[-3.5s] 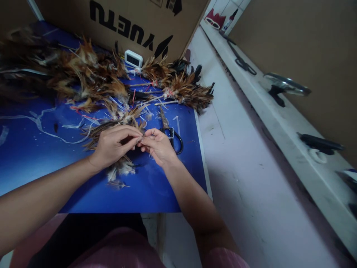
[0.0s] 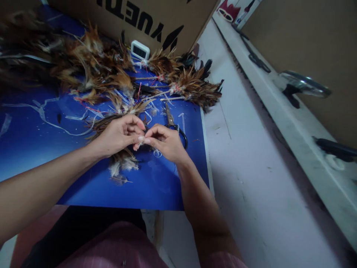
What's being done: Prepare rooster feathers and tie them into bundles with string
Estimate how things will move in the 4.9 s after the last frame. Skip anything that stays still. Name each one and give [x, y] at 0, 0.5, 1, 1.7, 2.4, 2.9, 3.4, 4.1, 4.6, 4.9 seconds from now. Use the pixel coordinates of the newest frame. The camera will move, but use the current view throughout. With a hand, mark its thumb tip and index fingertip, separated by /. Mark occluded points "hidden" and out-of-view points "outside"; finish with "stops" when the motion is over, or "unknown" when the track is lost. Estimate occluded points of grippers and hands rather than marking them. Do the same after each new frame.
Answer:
small feather tuft: [142, 140] [142, 139] [144, 140] [145, 137] [145, 137] [145, 137] [145, 136] [144, 135] [145, 133] [144, 132]
left hand: [148, 138]/[142, 130] [147, 137]/[143, 128] [147, 140]/[147, 132] [145, 135]/[147, 133] [146, 133]/[146, 132] [145, 135]/[147, 134] [144, 135]/[144, 138] [145, 134]/[144, 136] [146, 132]/[144, 132] [145, 130]/[143, 129]
right hand: [143, 140]/[146, 140] [145, 137]/[148, 140] [144, 136]/[148, 140] [145, 133]/[150, 138] [146, 132]/[149, 135] [146, 132]/[149, 136] [146, 132]/[149, 136] [145, 133]/[146, 130] [147, 130]/[152, 127] [147, 129]/[151, 127]

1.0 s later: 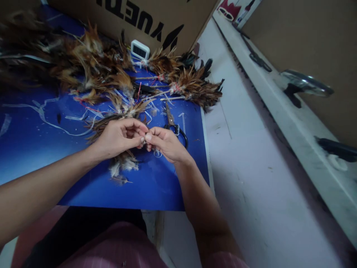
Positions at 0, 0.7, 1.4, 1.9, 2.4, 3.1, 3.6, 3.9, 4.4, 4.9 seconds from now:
small feather tuft: [144, 140] [145, 137] [145, 137] [145, 137] [145, 136] [144, 135] [145, 133] [144, 132] [144, 131] [146, 135]
left hand: [147, 140]/[147, 133] [145, 135]/[147, 133] [146, 134]/[146, 132] [145, 135]/[147, 134] [144, 135]/[144, 138] [145, 134]/[144, 136] [146, 132]/[144, 133] [145, 130]/[143, 129] [143, 128]/[142, 127] [146, 132]/[144, 130]
right hand: [144, 137]/[148, 140] [145, 133]/[150, 138] [146, 132]/[148, 136] [146, 133]/[149, 137] [146, 132]/[149, 136] [145, 133]/[146, 130] [147, 130]/[152, 127] [147, 129]/[151, 127] [148, 129]/[154, 126] [149, 130]/[156, 126]

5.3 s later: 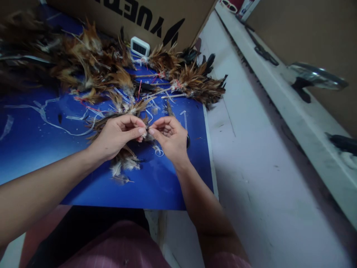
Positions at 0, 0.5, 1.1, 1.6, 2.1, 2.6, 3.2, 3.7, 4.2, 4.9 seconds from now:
small feather tuft: [147, 133] [145, 134] [141, 138] [141, 140] [141, 137] [143, 137] [143, 137] [143, 137] [142, 136] [143, 134]
right hand: [149, 128]/[156, 125] [149, 131]/[161, 125] [146, 135]/[155, 129] [143, 136]/[145, 138] [145, 132]/[148, 136] [144, 133]/[148, 138] [145, 132]/[147, 138] [147, 132]/[148, 138] [144, 135]/[148, 140] [145, 130]/[146, 132]

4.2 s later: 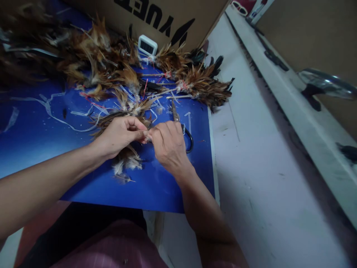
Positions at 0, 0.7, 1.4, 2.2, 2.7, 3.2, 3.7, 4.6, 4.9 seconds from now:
left hand: [151, 134]/[146, 133] [152, 132]/[145, 129] [152, 133]/[144, 129] [151, 134]/[142, 125] [149, 132]/[141, 121] [149, 131]/[138, 120] stops
right hand: [149, 134]/[153, 140] [150, 130]/[151, 132] [151, 132]/[150, 133] [149, 131]/[150, 132] [149, 132]/[149, 133] [147, 133]/[149, 133] stops

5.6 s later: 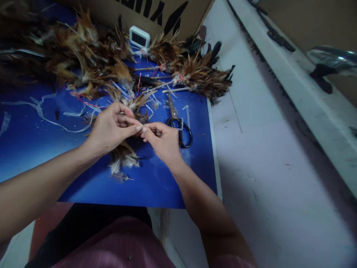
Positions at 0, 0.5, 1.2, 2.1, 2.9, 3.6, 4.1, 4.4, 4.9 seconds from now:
left hand: [144, 128]/[131, 116] [143, 128]/[130, 116] [141, 129]/[131, 115] [145, 127]/[128, 112] [146, 131]/[128, 114] [145, 131]/[127, 113] [144, 131]/[126, 113] [143, 130]/[125, 112] [142, 128]/[123, 111]

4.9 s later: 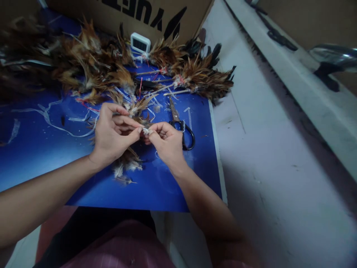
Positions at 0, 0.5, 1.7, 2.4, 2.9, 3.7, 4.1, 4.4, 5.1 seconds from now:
small feather tuft: [146, 132] [146, 128] [135, 118] outside outside hidden hidden hidden hidden
long white string: [51, 124] [51, 124] [51, 124] [51, 124] [51, 124] [72, 134] [53, 83] [66, 42] [89, 92]
left hand: [145, 132]/[126, 116] [142, 125]/[121, 113] [132, 121]/[126, 127] outside outside [57, 129]/[58, 133] [29, 61]/[25, 61] outside [78, 80]/[81, 74]
right hand: [147, 130]/[148, 133] [150, 128]/[152, 130] [155, 130]/[150, 128] [154, 130]/[149, 129] [154, 130]/[149, 130] [154, 130]/[149, 130] [156, 129]/[150, 129] stops

